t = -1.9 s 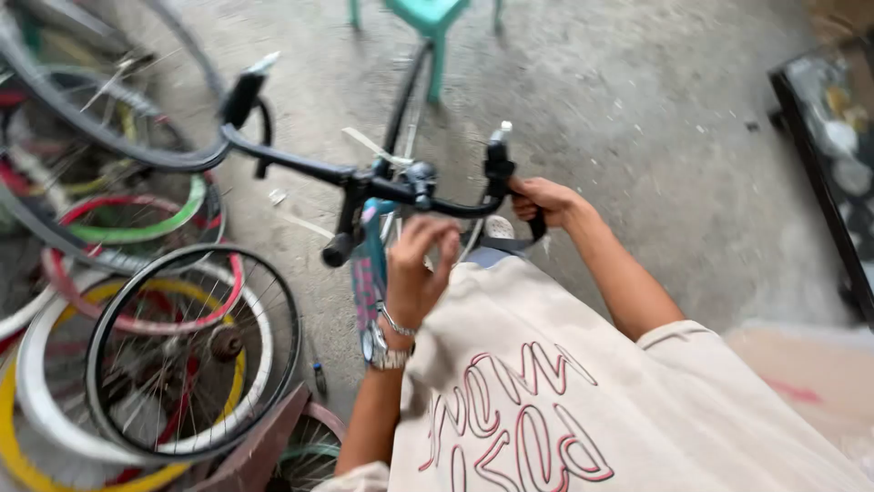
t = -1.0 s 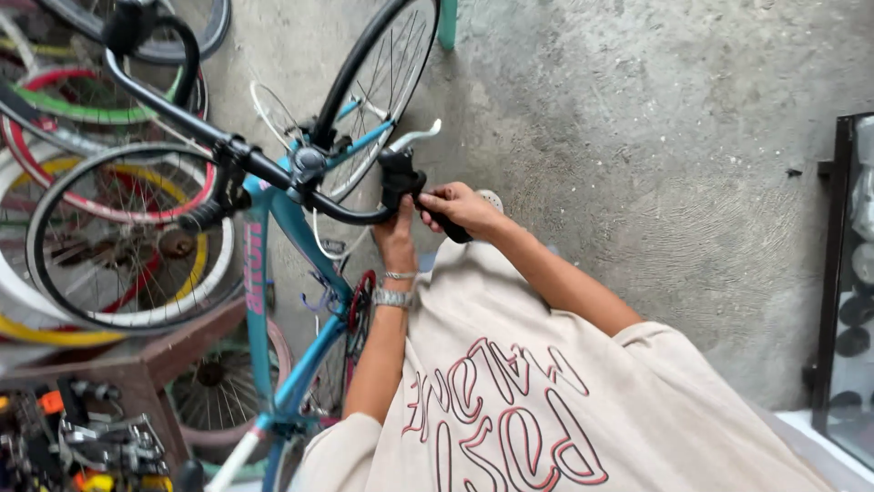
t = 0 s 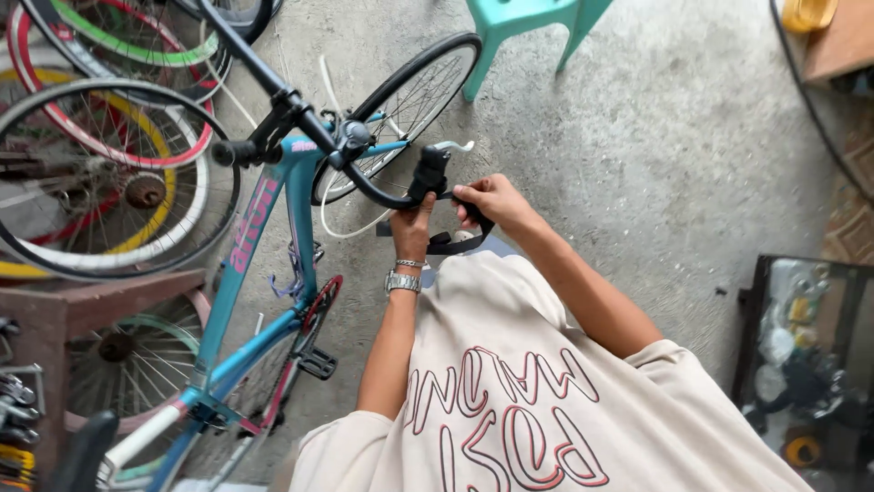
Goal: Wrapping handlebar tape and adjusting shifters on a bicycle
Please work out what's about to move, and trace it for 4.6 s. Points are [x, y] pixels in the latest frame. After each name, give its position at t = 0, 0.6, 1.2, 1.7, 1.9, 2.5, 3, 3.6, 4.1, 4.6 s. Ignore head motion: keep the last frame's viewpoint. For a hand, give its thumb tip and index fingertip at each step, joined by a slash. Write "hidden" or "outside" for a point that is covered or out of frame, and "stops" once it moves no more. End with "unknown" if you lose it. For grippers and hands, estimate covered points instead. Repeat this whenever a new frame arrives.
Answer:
teal road bicycle with black drop handlebar: [259, 212] [260, 210] [262, 204] [261, 211] [260, 213] [256, 214] [255, 213] [257, 207] [259, 208] [266, 195]
black handlebar tape strip: [475, 230] [483, 202] [470, 181] [471, 178] [466, 173] [399, 167] [397, 167] [400, 150] [407, 173] [427, 178]
left hand: [437, 194]/[433, 191] [438, 185]/[415, 175] [440, 177]/[410, 166] [450, 173]/[413, 161] [449, 174]/[410, 164] [448, 178]/[416, 170] [446, 180]/[425, 177] [431, 191]/[409, 182] [424, 187]/[433, 200] [418, 170]/[405, 174]
right hand: [452, 189]/[454, 204] [447, 186]/[457, 193] [487, 182]/[486, 177] [436, 159]/[440, 143] [415, 173]/[413, 159] [383, 178]/[383, 147] [383, 149]/[388, 145] [387, 138]/[380, 137] [398, 165]/[396, 164] [420, 185]/[431, 184]

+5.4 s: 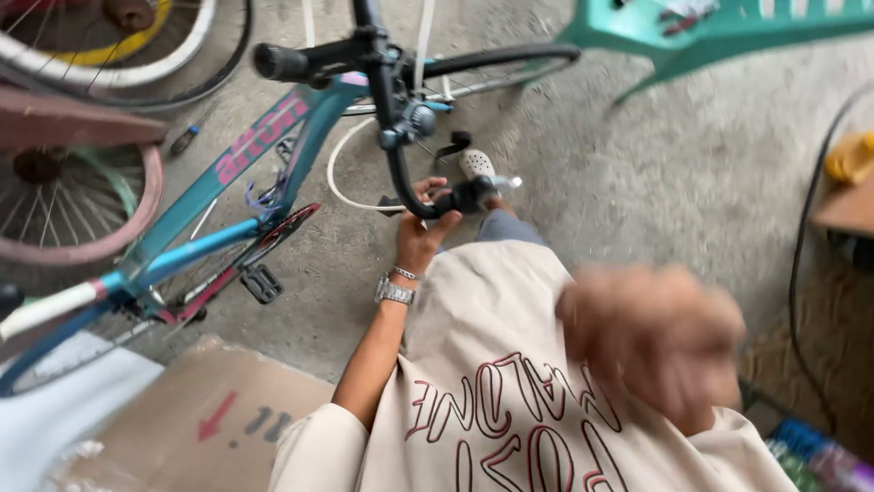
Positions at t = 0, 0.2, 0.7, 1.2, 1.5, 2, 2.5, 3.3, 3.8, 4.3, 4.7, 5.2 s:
teal road bicycle with black drop handlebar: [273, 127] [276, 131] [314, 161] [327, 169] [323, 172] [329, 168] [320, 160] [337, 163] [330, 166] [289, 150] [281, 157] [281, 160]
black handlebar tape strip: [453, 148] [450, 196] [485, 226] [508, 221] [475, 224] [429, 270] [422, 237] [454, 253] [474, 268] [447, 272] stops
left hand: [457, 212]/[445, 189] [453, 205]/[443, 188] [448, 204]/[426, 229] [454, 212]/[450, 214] [458, 215]/[454, 217] [460, 209]/[454, 203] [435, 208]/[433, 199] [445, 209]/[439, 205] [448, 208]/[442, 206] [444, 207]/[433, 205] [450, 203]/[438, 203] [455, 204]/[438, 210]
right hand: [684, 381]/[658, 364] outside outside [430, 251]/[447, 214] [426, 230]/[449, 206] [435, 248]/[426, 265] [443, 206]/[439, 218] [480, 230]/[473, 247] [493, 228]/[485, 245] [448, 248]/[441, 267] [446, 264]/[448, 270] [453, 263]/[456, 272]

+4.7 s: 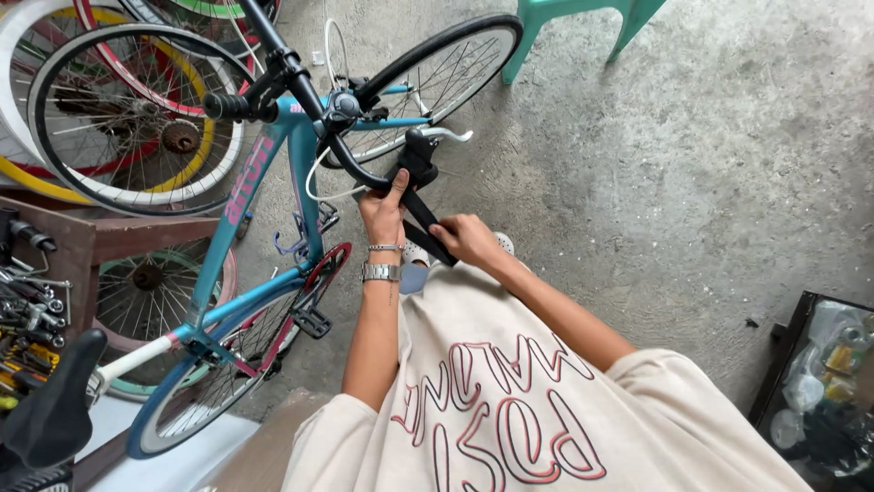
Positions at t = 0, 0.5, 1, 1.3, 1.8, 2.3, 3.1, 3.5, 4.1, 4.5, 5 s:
teal road bicycle with black drop handlebar: [254, 167] [252, 167] [250, 172] [243, 167] [246, 163] [237, 163] [254, 173] [248, 173] [240, 162] [234, 156] [241, 149]
black handlebar tape strip: [432, 239] [434, 235] [438, 243] [435, 240] [423, 227] [422, 241] [389, 217] [392, 153] [370, 144] [398, 188] outside
left hand: [410, 168]/[403, 175] [411, 165]/[405, 180] [411, 174]/[404, 181] [407, 177]/[401, 178] [410, 176]/[414, 187] [378, 165]/[396, 181] [402, 177]/[414, 185] [395, 177]/[410, 190] [384, 171]/[399, 197] [389, 167]/[400, 190] [381, 183]/[390, 200]
right hand: [432, 229]/[440, 238] [435, 224]/[445, 235] [426, 218]/[420, 193] [421, 203]/[421, 195] [417, 201]/[424, 196] [413, 204]/[420, 226] [380, 169]/[388, 189] [369, 111]/[374, 125] [350, 114]/[346, 127] [467, 138]/[439, 188] outside

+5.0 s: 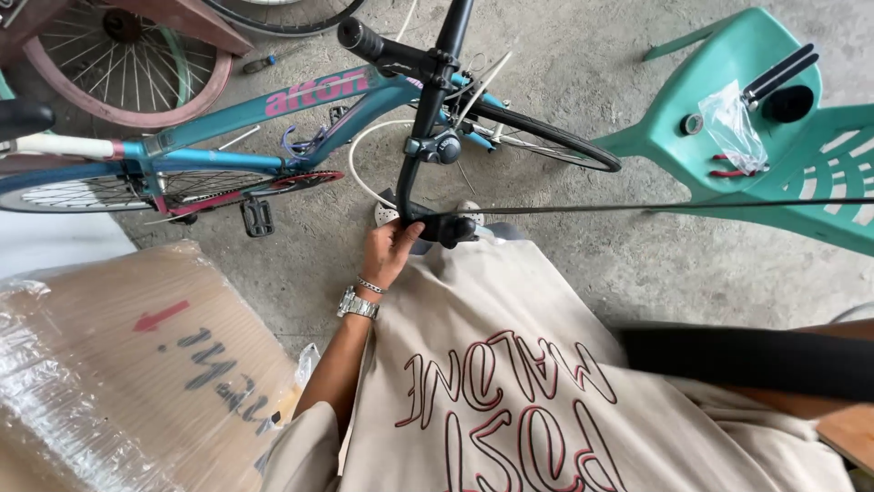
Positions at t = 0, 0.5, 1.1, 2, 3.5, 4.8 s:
teal road bicycle with black drop handlebar: [328, 89] [330, 90] [333, 89] [337, 98] [375, 120] [358, 106]
black handlebar tape strip: [655, 206] [543, 114] [468, 162] [446, 171] [452, 137] [404, 245]
left hand: [421, 223]/[415, 236] [428, 220]/[419, 243] [430, 218]/[423, 241] [415, 257]/[407, 237] [418, 238]/[439, 225] [382, 239]/[439, 228]
right hand: outside [652, 200]/[631, 206] [411, 264]/[416, 256] [423, 196]/[426, 188] [388, 176]/[397, 164] [402, 248]/[384, 270]

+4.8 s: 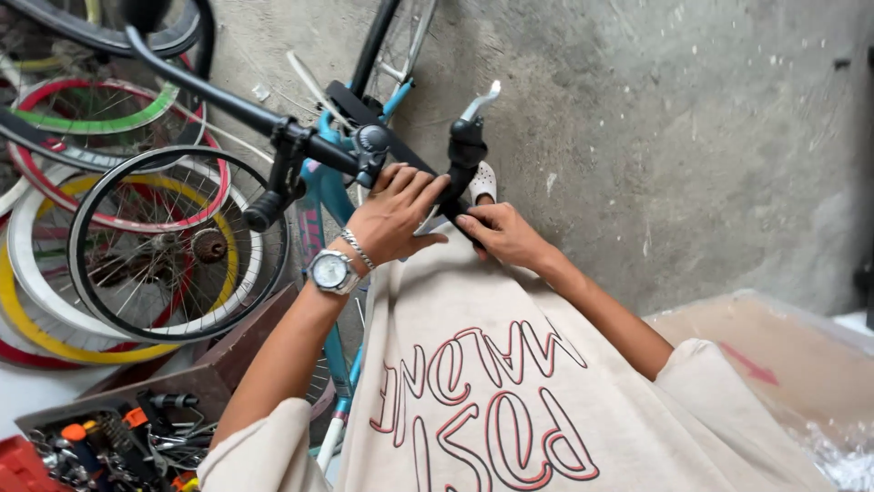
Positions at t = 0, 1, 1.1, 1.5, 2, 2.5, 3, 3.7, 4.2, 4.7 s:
teal road bicycle with black drop handlebar: [311, 225] [310, 234] [308, 231] [307, 248] [314, 260] [316, 261] [303, 261] [307, 261] [294, 271] [296, 271]
black handlebar tape strip: [457, 216] [421, 171] [418, 170] [415, 176] [419, 175] [421, 170] [416, 167] [443, 231] [446, 233] [450, 226]
left hand: [445, 236]/[447, 177] [370, 240]/[369, 229] [384, 252]/[385, 241] [360, 202]/[350, 194] [359, 212]/[355, 208] [352, 190]/[335, 200] [389, 187]/[410, 190] [399, 177]/[398, 185] [413, 205]/[421, 187] [411, 193]/[418, 186]
right hand: [460, 219]/[477, 243] [454, 177]/[445, 173] [451, 177]/[443, 172] [448, 184]/[439, 185] [452, 187]/[442, 179] [456, 187]/[451, 190] [438, 177]/[438, 193] [454, 225]/[458, 255] [451, 217]/[462, 248] [455, 226]/[463, 246]

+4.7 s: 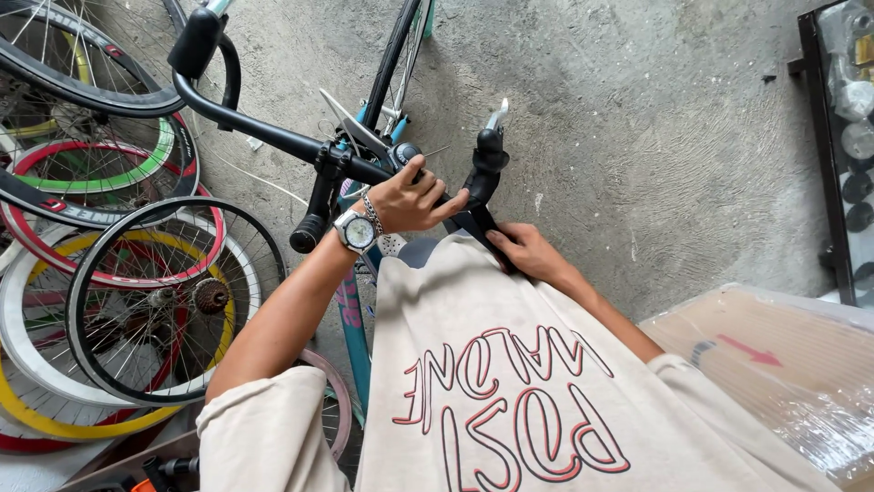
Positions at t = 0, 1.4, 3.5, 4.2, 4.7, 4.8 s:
black handlebar tape strip: [485, 232] [486, 188] [440, 115] [425, 132] stops
right hand: [490, 231]/[498, 250] [458, 140]/[467, 146] unknown

